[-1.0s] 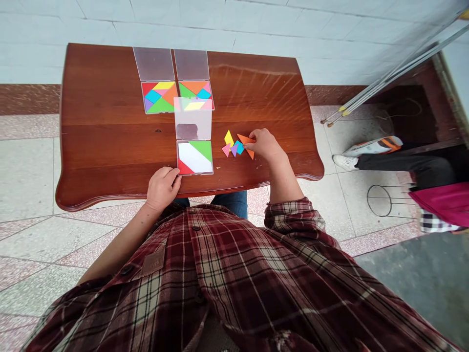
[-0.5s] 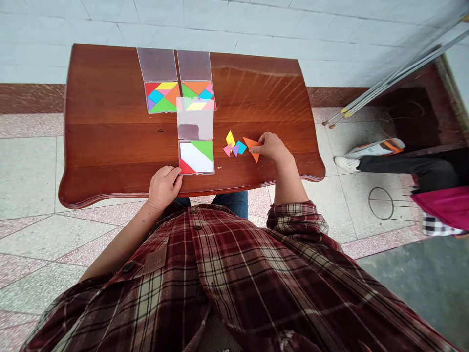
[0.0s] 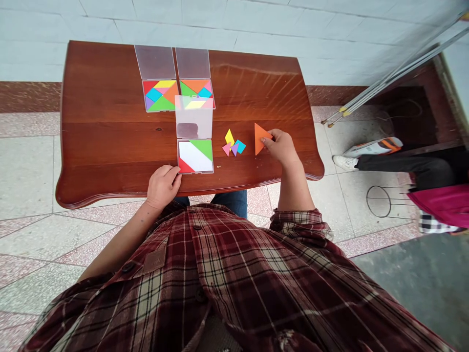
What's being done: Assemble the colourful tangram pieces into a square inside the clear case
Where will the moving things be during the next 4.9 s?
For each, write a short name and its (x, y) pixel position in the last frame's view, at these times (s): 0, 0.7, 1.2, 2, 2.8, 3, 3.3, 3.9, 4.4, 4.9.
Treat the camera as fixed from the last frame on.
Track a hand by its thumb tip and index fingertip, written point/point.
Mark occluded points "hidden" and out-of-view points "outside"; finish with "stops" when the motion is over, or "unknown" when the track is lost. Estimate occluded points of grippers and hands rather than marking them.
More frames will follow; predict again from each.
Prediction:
large orange triangle: (261, 138) (207, 145) (209, 147) hidden (192, 146) (198, 149) (195, 153) (202, 150) (201, 153) (200, 154)
right hand: (261, 141)/(261, 141) (211, 143)/(210, 141) (212, 144)/(209, 138) (187, 156)/(183, 150) (192, 153)/(187, 150) (201, 147)/(197, 145) (199, 148)/(203, 148) (206, 148)/(212, 146) (207, 153)/(214, 155) (206, 153)/(209, 151)

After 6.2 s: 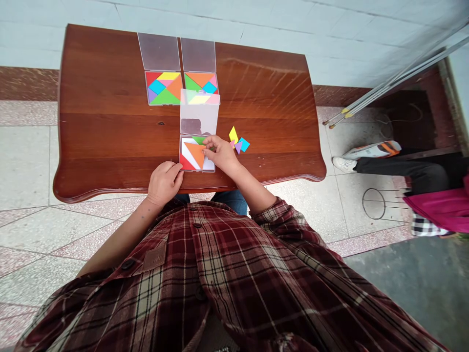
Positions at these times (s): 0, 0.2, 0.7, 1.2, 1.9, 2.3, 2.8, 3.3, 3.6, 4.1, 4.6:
large orange triangle: (197, 153) (198, 152) (219, 136) (206, 147) (193, 151) (193, 152) (192, 148) (193, 155) (191, 155) (189, 163) (174, 154)
left hand: (181, 172)/(183, 169) (180, 172)/(183, 169) (180, 172)/(183, 169) (181, 171)/(183, 168) (181, 171)/(184, 168) (181, 172)/(184, 169) (180, 172)/(183, 170) (197, 155)/(197, 166) (199, 159)/(194, 168) (190, 168)/(189, 170) (171, 162)/(175, 164)
right hand: (203, 152)/(203, 146) (202, 154)/(204, 147) (223, 136)/(230, 139) (211, 148)/(217, 148) (205, 156)/(203, 157) (200, 156)/(198, 158) (197, 152)/(196, 154) (198, 160)/(200, 162) (193, 168)/(194, 170) (203, 167)/(202, 163) (208, 149)/(213, 142)

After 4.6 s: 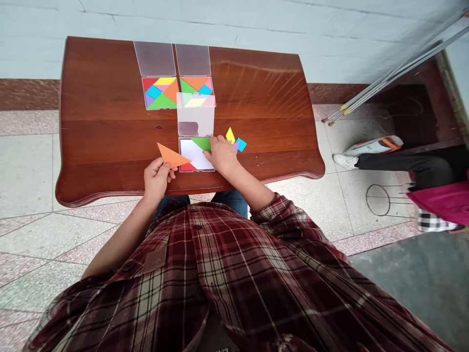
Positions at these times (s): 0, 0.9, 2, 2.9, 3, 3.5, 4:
large orange triangle: (171, 156) (177, 159) (176, 159) (195, 137) (194, 138) (195, 147) (199, 149)
large green triangle: (204, 143) (201, 149) (206, 151) (208, 155) stops
left hand: (169, 164)/(173, 166) (174, 168)/(177, 170) (176, 166)/(177, 169) (180, 155)/(180, 154) (175, 158)/(176, 154) (177, 164)/(181, 162) (175, 164)/(179, 162)
right hand: (206, 151)/(210, 144) (213, 149)/(210, 153) (209, 160)/(212, 151) (211, 142)/(206, 146) (211, 140)/(204, 142) (209, 150)/(204, 150) (208, 137)/(205, 141)

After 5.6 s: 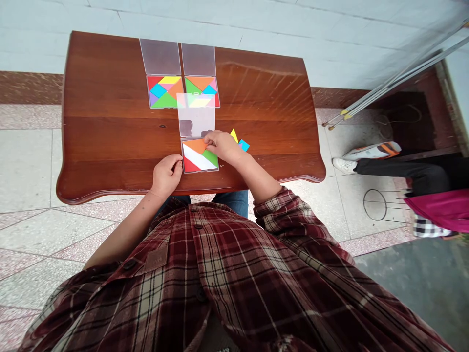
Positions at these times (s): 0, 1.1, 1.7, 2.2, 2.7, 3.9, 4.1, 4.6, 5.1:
yellow parallelogram: (234, 134) (234, 134) (234, 134) (234, 134) (234, 134) (238, 121) (226, 125) (191, 150) (186, 151)
right hand: (210, 146)/(204, 146) (208, 145)/(199, 147) (210, 146)/(202, 143) (251, 142)/(245, 137) (245, 150)/(241, 141) (230, 113)/(233, 115) (219, 123)/(222, 122) (187, 149)/(188, 143) (189, 142)/(188, 139)

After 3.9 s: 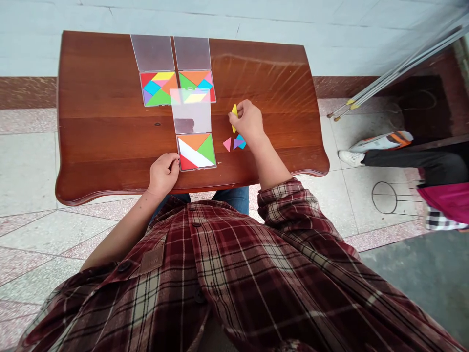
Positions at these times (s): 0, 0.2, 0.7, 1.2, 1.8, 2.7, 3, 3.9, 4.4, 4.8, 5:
yellow parallelogram: (234, 116) (222, 121) (187, 149) (182, 149) (182, 142) (182, 150) stops
blue square: (241, 142) (241, 142) (241, 142) (241, 142) (241, 142) (241, 142) (241, 142) (240, 141) (241, 141) (247, 136) (214, 151)
right hand: (226, 109)/(230, 111) (215, 119)/(218, 118) (183, 148)/(185, 142) (186, 141)/(185, 137) (188, 147)/(187, 149) (192, 150)/(186, 153) (217, 137)/(211, 136) (242, 142)/(240, 137) (243, 148)/(243, 140) (245, 142)/(249, 133) (215, 157)/(216, 147)

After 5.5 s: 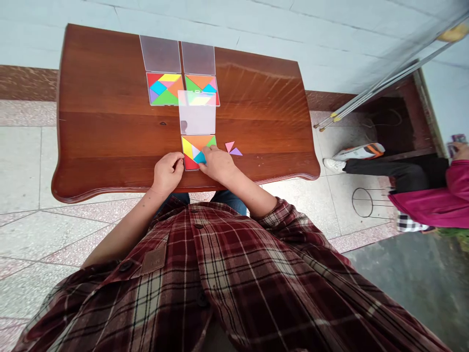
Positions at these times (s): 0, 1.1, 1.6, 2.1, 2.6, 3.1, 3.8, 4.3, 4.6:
small pink triangle: (229, 146) (229, 146) (229, 146) (228, 145) (229, 140) (210, 151) (210, 151) (228, 138) (228, 139)
right hand: (201, 163)/(203, 155) (208, 158)/(199, 156) (239, 146)/(232, 144) (231, 148)/(227, 144) (232, 144)/(237, 141) (212, 155)/(217, 155) (210, 153)/(217, 155) (234, 139)/(232, 140) (235, 156)/(232, 151)

